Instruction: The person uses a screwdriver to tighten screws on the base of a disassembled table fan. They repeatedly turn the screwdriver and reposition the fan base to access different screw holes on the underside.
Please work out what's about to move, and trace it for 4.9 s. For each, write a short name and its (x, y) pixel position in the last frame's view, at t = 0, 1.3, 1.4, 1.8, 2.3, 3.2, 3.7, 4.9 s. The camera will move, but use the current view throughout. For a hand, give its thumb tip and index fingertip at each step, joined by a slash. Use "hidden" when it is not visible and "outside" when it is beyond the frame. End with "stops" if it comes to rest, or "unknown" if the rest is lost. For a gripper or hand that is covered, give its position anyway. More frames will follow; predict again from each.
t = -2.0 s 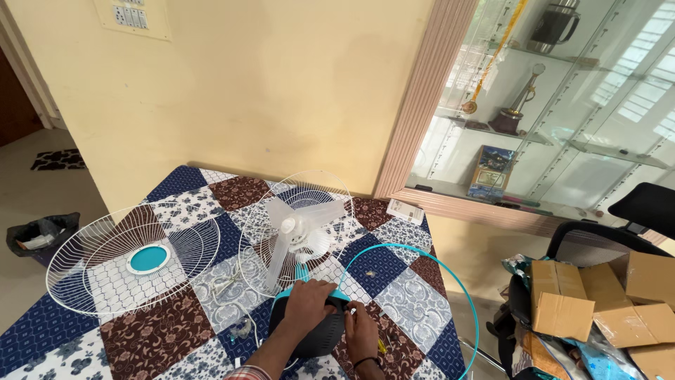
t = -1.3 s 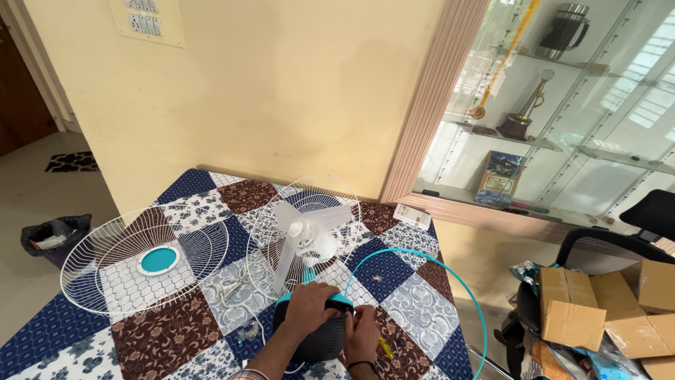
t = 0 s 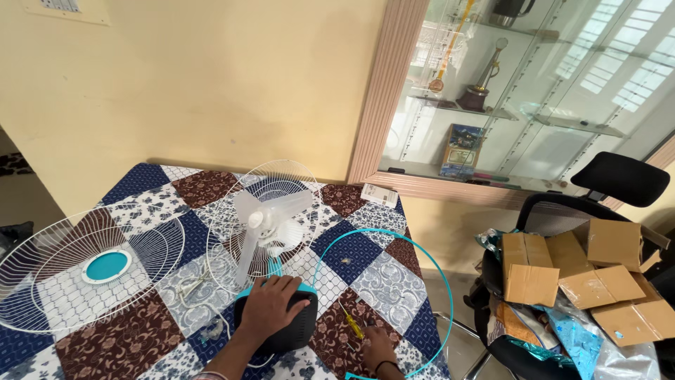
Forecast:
yellow-handled screwdriver: (353, 324) (360, 306) (355, 299) (339, 302) (319, 322) (315, 329) (309, 331) (311, 326)
right hand: (365, 344)/(361, 326) (365, 308)/(358, 311) (363, 310)/(356, 308) (342, 316)/(342, 309) (325, 330)/(325, 327) (319, 339)/(319, 338) (311, 340)/(315, 336) (315, 327)/(307, 327)

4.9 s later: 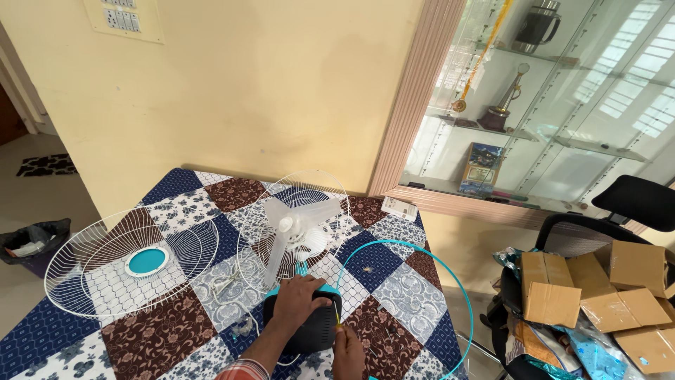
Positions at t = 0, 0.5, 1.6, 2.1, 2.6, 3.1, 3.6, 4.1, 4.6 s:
right hand: (341, 326)/(333, 326) (350, 323)/(341, 339) (351, 321)/(336, 318) (340, 319)/(345, 320) (345, 311)/(343, 315) (346, 316)/(346, 321) (343, 322)/(344, 317) (342, 320)/(342, 315) (346, 316)/(335, 316)

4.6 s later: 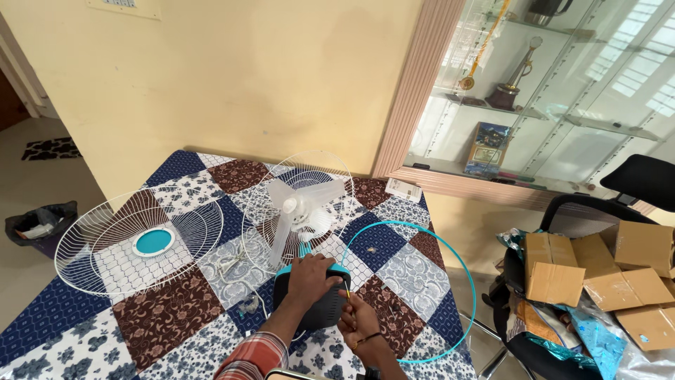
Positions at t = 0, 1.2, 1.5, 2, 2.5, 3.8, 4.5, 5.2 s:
left hand: (342, 282)/(333, 261) (340, 283)/(333, 261) (340, 284)/(333, 262) (339, 282)/(331, 262) (337, 283)/(330, 262) (337, 284)/(330, 264) (328, 283)/(332, 254) (323, 281)/(330, 259)
right hand: (353, 294)/(341, 293) (352, 298)/(342, 299) (347, 304)/(346, 301) (349, 306)/(356, 289) (347, 298)/(349, 297) (350, 293)/(339, 296) (346, 301)/(348, 297) (347, 294)/(345, 295)

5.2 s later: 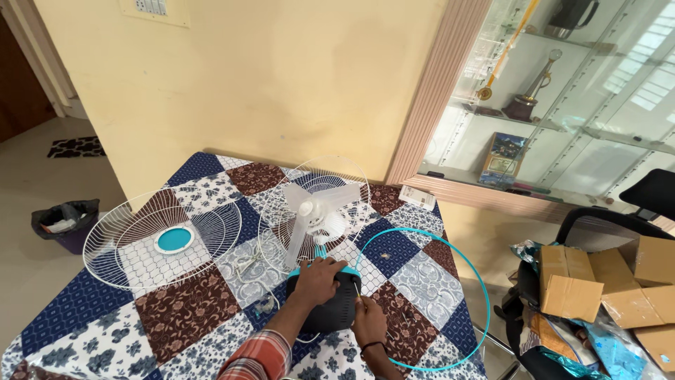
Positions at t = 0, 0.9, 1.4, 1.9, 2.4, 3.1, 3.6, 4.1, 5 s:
left hand: (337, 285)/(344, 263) (348, 284)/(342, 263) stops
right hand: (359, 298)/(357, 300) (358, 305)/(362, 303) (361, 298)/(349, 302) (356, 304)/(355, 307) (358, 304)/(360, 311) (361, 304)/(365, 306) (356, 313)/(363, 287) (358, 290)/(350, 287) (360, 305)/(362, 303)

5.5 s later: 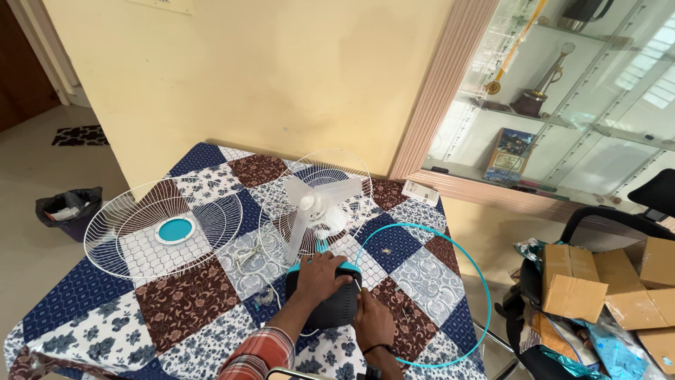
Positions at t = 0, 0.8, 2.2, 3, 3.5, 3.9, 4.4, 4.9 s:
right hand: (360, 295)/(362, 290) (366, 296)/(350, 297) (362, 293)/(353, 297) (359, 302)/(361, 288) (358, 291)/(359, 287) (363, 291)/(359, 295) (361, 297)/(366, 299) (366, 291)/(360, 296)

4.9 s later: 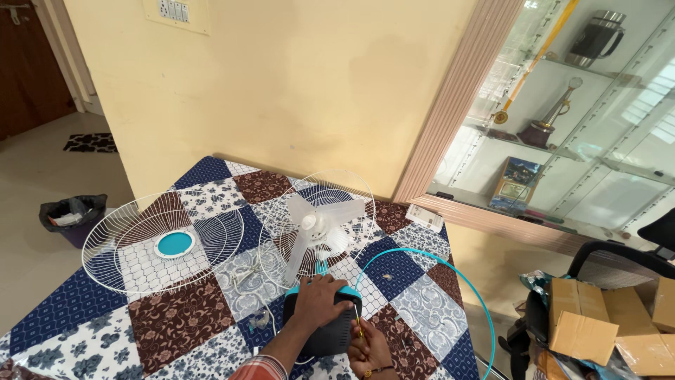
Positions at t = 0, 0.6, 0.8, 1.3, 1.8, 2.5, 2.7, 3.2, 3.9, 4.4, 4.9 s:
right hand: (364, 319)/(357, 324) (356, 323)/(358, 323) (358, 313)/(354, 321) (355, 326)/(359, 326) (360, 323)/(363, 319) (364, 323)/(349, 324) (365, 322)/(350, 323) (358, 329)/(359, 327) (358, 323)/(347, 326) (354, 331)/(357, 329) (355, 326)/(359, 327)

